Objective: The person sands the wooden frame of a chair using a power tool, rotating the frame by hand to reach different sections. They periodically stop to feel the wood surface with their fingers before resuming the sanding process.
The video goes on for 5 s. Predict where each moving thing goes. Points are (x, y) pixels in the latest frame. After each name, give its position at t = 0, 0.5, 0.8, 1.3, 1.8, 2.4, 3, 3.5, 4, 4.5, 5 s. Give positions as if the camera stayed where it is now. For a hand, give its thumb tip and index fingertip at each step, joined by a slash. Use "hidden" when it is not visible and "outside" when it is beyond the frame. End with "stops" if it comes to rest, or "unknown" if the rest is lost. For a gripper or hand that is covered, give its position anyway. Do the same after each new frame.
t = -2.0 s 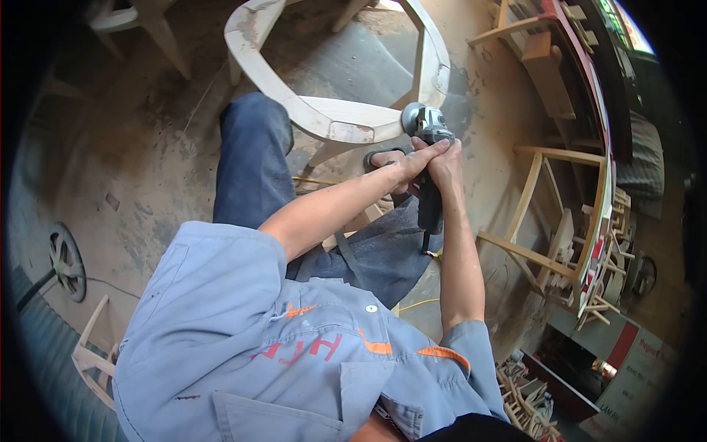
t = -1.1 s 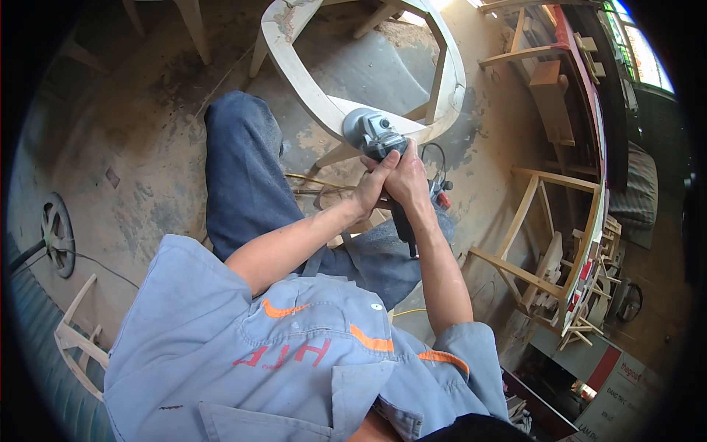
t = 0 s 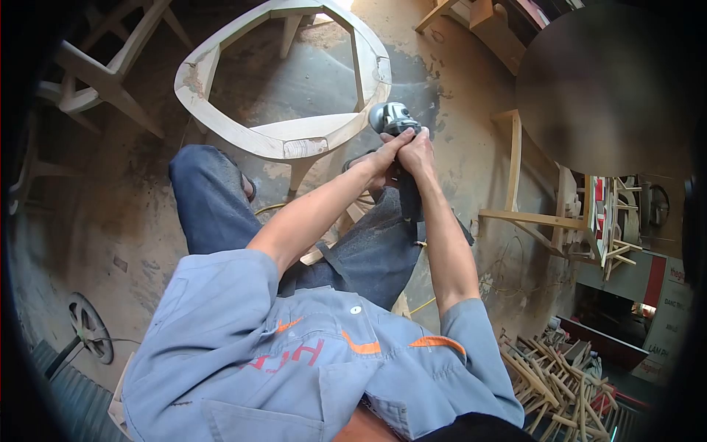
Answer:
angle grinder with sanding disc: (407, 149) (428, 207) (432, 202) (433, 209) (412, 201) (307, 152) (329, 146) (392, 138) (346, 138) (385, 143) (432, 168)
rounded wooden chair frame: (287, 77) (285, 72) (284, 76) (276, 77) (304, 68) stops
left hand: (409, 130)/(412, 152) (233, 151)/(230, 107) (240, 160)/(227, 128) (320, 155)/(281, 139) (397, 217)/(395, 214) (294, 136)/(325, 143) (325, 132)/(348, 144) (394, 121)/(406, 138) (338, 117)/(358, 134) (382, 130)/(391, 145) (333, 153)/(326, 88)
right hand: (384, 137)/(415, 137) (451, 186)/(428, 190) (459, 181)/(431, 185) (465, 189)/(434, 176) (416, 171)/(409, 174) (281, 158)/(314, 131) (302, 151)/(334, 129) (367, 133)/(396, 126) (324, 128)/(349, 123) (356, 143)/(389, 130) (440, 139)/(431, 147)

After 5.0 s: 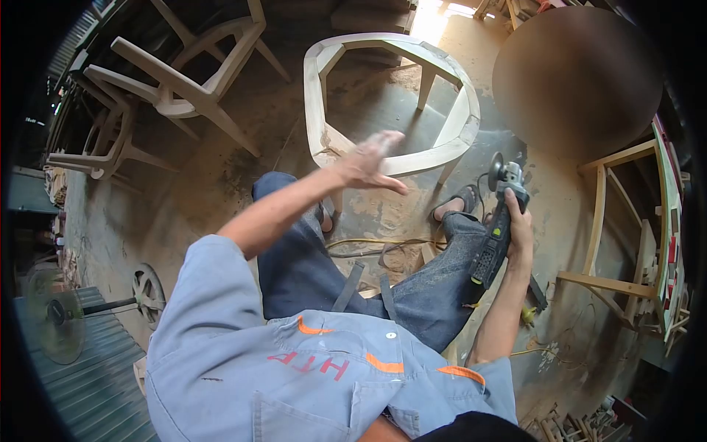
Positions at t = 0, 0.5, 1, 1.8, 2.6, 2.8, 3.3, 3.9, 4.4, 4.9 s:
angle grinder with sanding disc: (500, 221) (493, 267) (477, 257) (412, 226) (387, 223) (414, 222) (464, 222) (456, 222) (467, 224) (464, 215)
rounded wooden chair frame: (389, 105) (387, 110) (365, 135) stops
left hand: (402, 196)/(400, 132) (311, 170)/(332, 130) (410, 242)/(382, 196) (406, 217)/(434, 228) (383, 216)/(416, 228) (409, 215)/(435, 228) (463, 205)/(474, 227) (452, 206)/(468, 223) (467, 207)/(475, 228) (461, 198)/(478, 215)
right hand: (508, 190)/(501, 198) (529, 244)/(498, 245) (487, 229)/(480, 236) (388, 227)/(422, 206) (368, 227)/(401, 208) (392, 225)/(426, 205) (442, 212)/(472, 208) (433, 216)/(463, 205) (442, 211)/(470, 207) (442, 210)/(473, 198)

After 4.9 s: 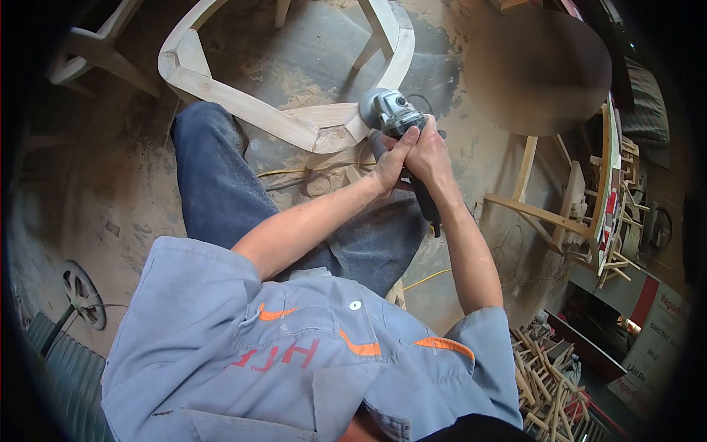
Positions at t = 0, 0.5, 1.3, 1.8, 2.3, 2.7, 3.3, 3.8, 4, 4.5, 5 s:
angle grinder with sanding disc: (410, 144) (413, 145) (354, 178) (304, 159) (314, 154) (324, 159) (328, 146) (332, 149) (284, 138) (383, 158) (346, 156)
left hand: (412, 127)/(422, 143) (418, 132)/(422, 152) (353, 178)/(368, 176) (293, 150)/(330, 160) (299, 145)/(338, 154) (314, 149)/(343, 166) (320, 135)/(355, 149) (331, 141)/(357, 157) (270, 130)/(314, 133) (387, 150)/(397, 170) (344, 151)/(365, 158)
right hand: (385, 138)/(420, 125) (387, 136)/(422, 131) (330, 187)/(364, 160) (272, 163)/(303, 136) (286, 162)/(319, 133) (288, 163)/(324, 137) (305, 154)/(340, 128) (315, 148)/(344, 141) (265, 140)/(296, 123) (363, 156)/(399, 145) (324, 162)/(358, 142)

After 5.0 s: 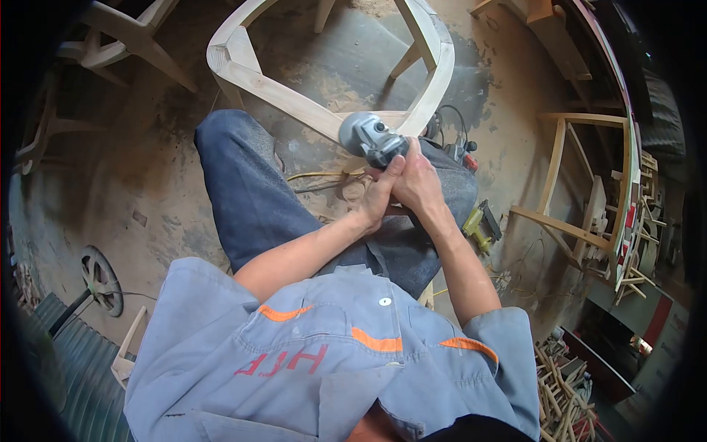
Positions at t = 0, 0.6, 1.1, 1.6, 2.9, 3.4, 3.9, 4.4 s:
angle grinder with sanding disc: (395, 160) (315, 131) (472, 163) (468, 201) outside outside outside outside
left hand: (397, 155)/(410, 163) (307, 122)/(346, 130) (488, 157)/(468, 173) (275, 84)/(273, 107) (237, 56)/(241, 61) (237, 57)/(237, 62) (236, 62)/(240, 67) (236, 58)/(244, 65)
right hand: (375, 164)/(406, 148) (305, 128)/(330, 118) (462, 141)/(475, 150) (490, 165)/(472, 169) outside outside outside outside

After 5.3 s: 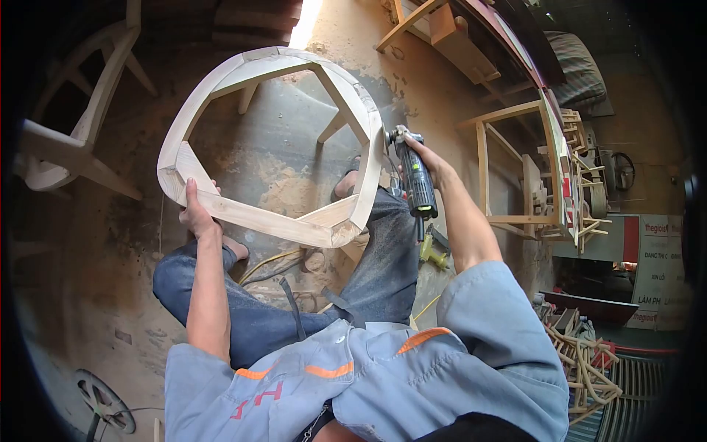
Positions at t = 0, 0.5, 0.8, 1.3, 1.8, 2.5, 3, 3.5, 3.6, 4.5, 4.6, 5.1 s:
angle grinder with sanding disc: (411, 169) (264, 110) (158, 173) (211, 66) (292, 30) (402, 106) (422, 202) (432, 237) (431, 238) (440, 240) (442, 236) (494, 232)
rounded wooden chair frame: (274, 146) (259, 167) (247, 169) (248, 157) (255, 145) (276, 141) (280, 148) (291, 150) (293, 151) (303, 119) (305, 123) (296, 174)
left hand: (193, 177)/(198, 179) (217, 188)/(215, 187) (211, 194)/(214, 192) (211, 192)/(209, 190) (211, 192)/(209, 189) (211, 190)/(209, 187) (222, 209)/(177, 202) (251, 232)/(232, 206) (256, 237)/(235, 215) (299, 192)/(284, 148) (277, 216)/(267, 179) (347, 250)/(322, 233)
right hand: (405, 136)/(400, 157) (229, 133)/(250, 92) (155, 206)/(154, 162) (180, 94)/(202, 66) (254, 37)/(282, 38) (376, 78)/(384, 99) (430, 169)/(412, 184) (461, 227)/(438, 225) (459, 228)/(435, 223) (463, 232)/(440, 212) (462, 231)/(440, 212) (520, 213)/(493, 203)

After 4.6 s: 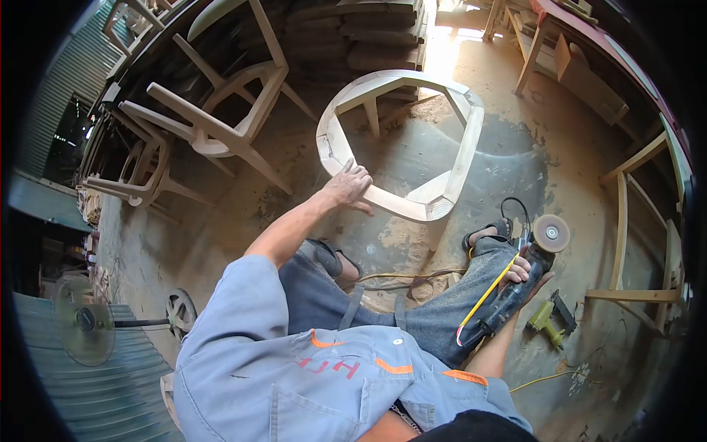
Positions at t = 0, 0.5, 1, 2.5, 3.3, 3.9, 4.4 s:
angle grinder with sanding disc: (526, 276) (571, 267) (356, 114) (421, 87) (474, 131) (445, 160) (314, 126)
rounded wooden chair frame: (401, 144) (389, 184) (362, 201) (368, 186) (378, 190) (364, 196) (356, 196)
left hand: (369, 216)/(368, 185) (424, 265)/(406, 243) (288, 179)/(296, 187) (297, 175)/(314, 188) (299, 174)/(316, 186) (315, 184)/(317, 190) (317, 186)/(318, 190)
right hand: (553, 276)/(526, 244) (600, 237)/(574, 227) (324, 125)/(351, 99) (390, 91)/(416, 95) (447, 106)/(462, 131) (418, 145)/(442, 151) (294, 147)/(311, 125)

